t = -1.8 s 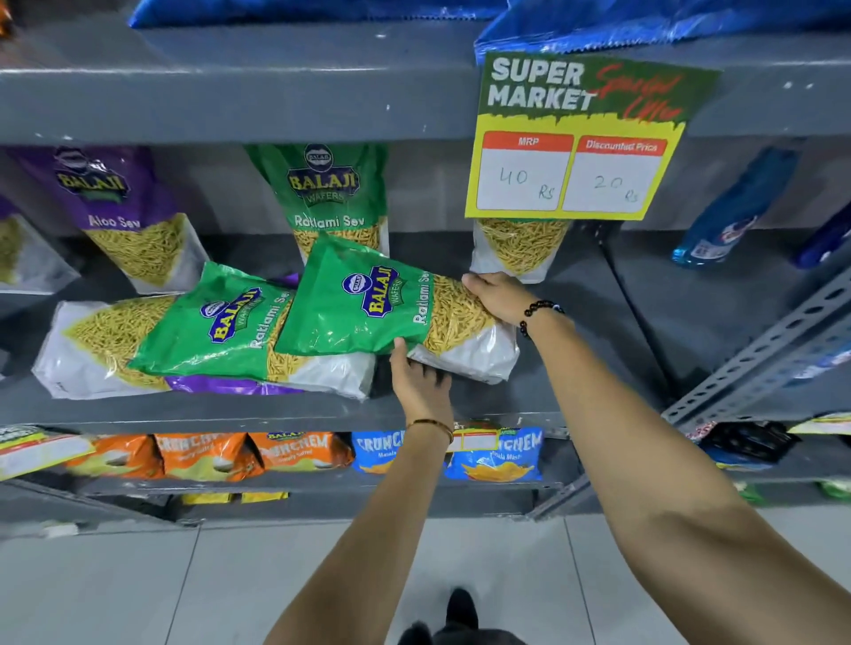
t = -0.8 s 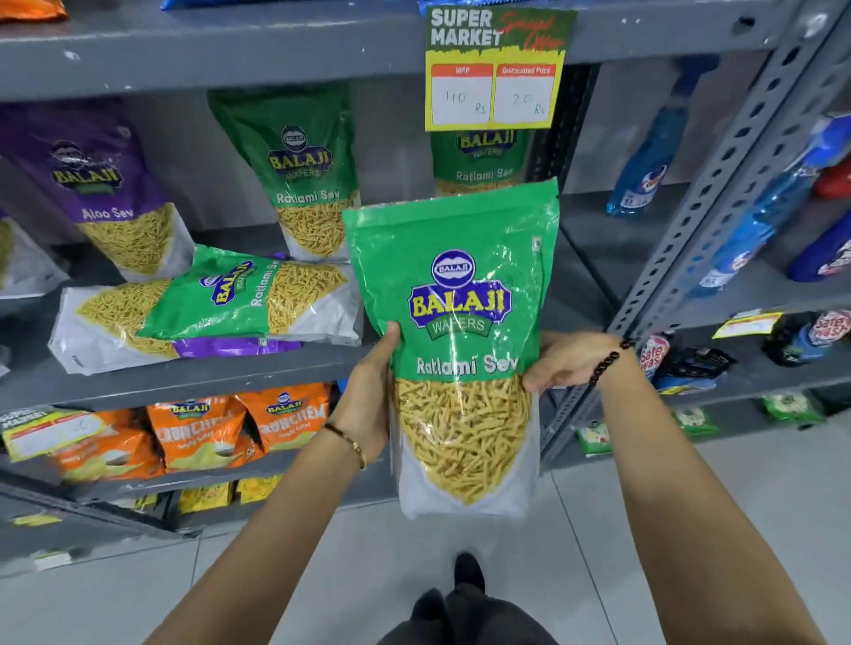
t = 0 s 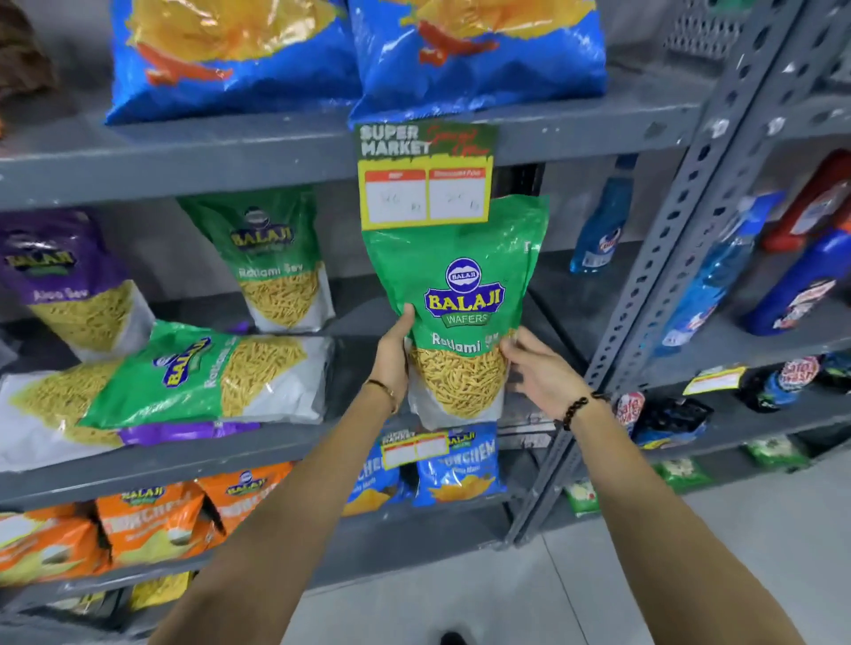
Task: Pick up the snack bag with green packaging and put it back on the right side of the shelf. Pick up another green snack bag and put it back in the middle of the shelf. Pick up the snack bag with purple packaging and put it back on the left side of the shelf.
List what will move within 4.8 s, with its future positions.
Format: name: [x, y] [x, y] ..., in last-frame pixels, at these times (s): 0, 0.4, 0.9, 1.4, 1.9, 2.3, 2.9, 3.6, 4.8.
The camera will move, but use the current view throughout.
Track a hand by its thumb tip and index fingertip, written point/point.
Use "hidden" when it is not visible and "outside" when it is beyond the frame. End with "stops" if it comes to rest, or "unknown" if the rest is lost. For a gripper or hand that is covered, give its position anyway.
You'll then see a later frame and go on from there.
green Balaji Ratlami Sev snack bag: [460, 317] [469, 279] [481, 284] stops
green Balaji Ratlami Sev snack bag: [210, 380] [210, 380] [210, 380] [216, 377] [227, 367] [237, 372] [221, 367] [299, 301] [298, 300]
purple Balaji Aloo Sev snack bag: [86, 415] [86, 415] [86, 415] [86, 415] [86, 415] [86, 415] [86, 415] [86, 415] [22, 420]
left hand: [417, 306]/[444, 307] [427, 276]/[433, 274] [397, 336]/[409, 335] [277, 382]/[286, 410] [288, 388]/[285, 396] [225, 484]/[245, 431] [196, 503]/[211, 427] [261, 357]/[260, 333] [47, 395]/[69, 412]
right hand: [498, 345]/[488, 332] [495, 296]/[487, 279] [511, 320]/[510, 315] [321, 333]/[333, 330] [307, 347]/[314, 349] [309, 409]/[301, 400] [297, 427]/[279, 400] [320, 339]/[331, 322] [120, 420]/[132, 434]

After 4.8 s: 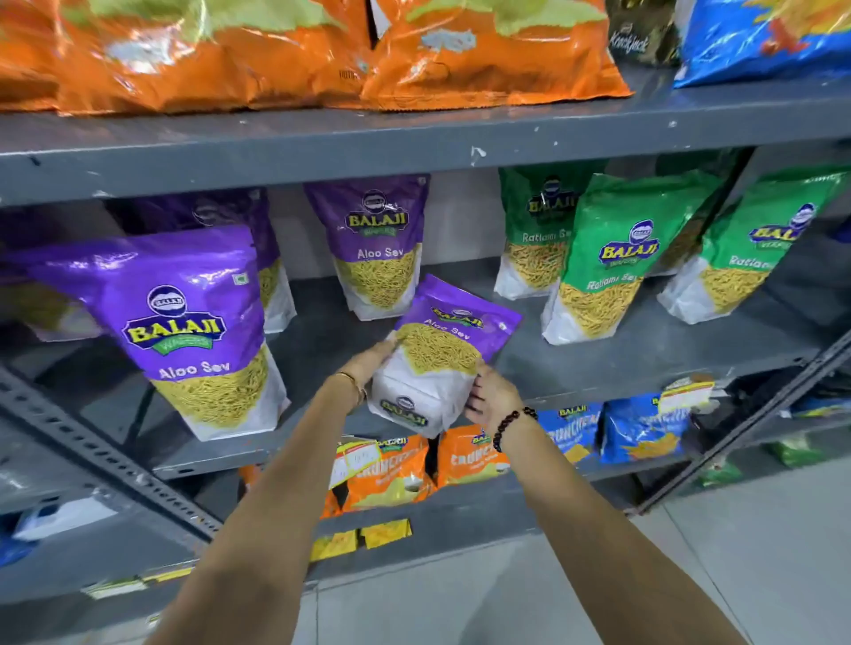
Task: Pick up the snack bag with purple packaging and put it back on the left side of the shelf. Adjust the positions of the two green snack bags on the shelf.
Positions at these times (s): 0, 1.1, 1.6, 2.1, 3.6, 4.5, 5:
green Balaji Ratlami Sev snack bag: [754, 249] [754, 249] [754, 249] [754, 249] [754, 249] [754, 249] [736, 245]
purple Balaji Aloo Sev snack bag: [439, 352] [436, 312] [398, 300] [395, 306] [396, 305] [382, 306] [382, 306]
left hand: [403, 339]/[408, 356] [405, 401]/[402, 362] [348, 377]/[362, 367] [361, 391]/[359, 366] [277, 400]/[198, 418] [554, 383]/[507, 358] [626, 331]/[548, 329]
right hand: [470, 361]/[459, 377] [463, 359]/[462, 328] [437, 371]/[429, 332] [426, 389]/[429, 358] [386, 389]/[428, 350] [627, 364]/[664, 338] [690, 311]/[752, 300]

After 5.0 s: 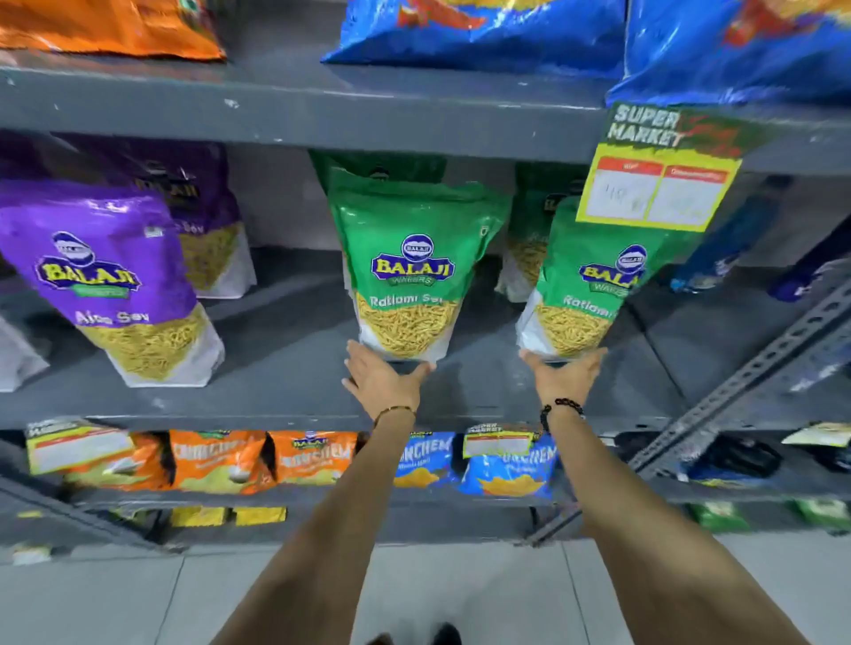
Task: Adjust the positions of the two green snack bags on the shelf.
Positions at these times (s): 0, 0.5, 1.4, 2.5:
green Balaji Ratlami Sev snack bag: [594, 283] [604, 281] [625, 303] [623, 304]
green Balaji Ratlami Sev snack bag: [411, 275] [413, 272] [395, 286] [388, 285]
left hand: [431, 360]/[349, 342] [450, 343]/[353, 337] [431, 361]/[350, 346] [420, 365]/[349, 354]
right hand: [518, 350]/[600, 350] [531, 341]/[615, 340] [530, 359]/[607, 354] [530, 369]/[597, 354]

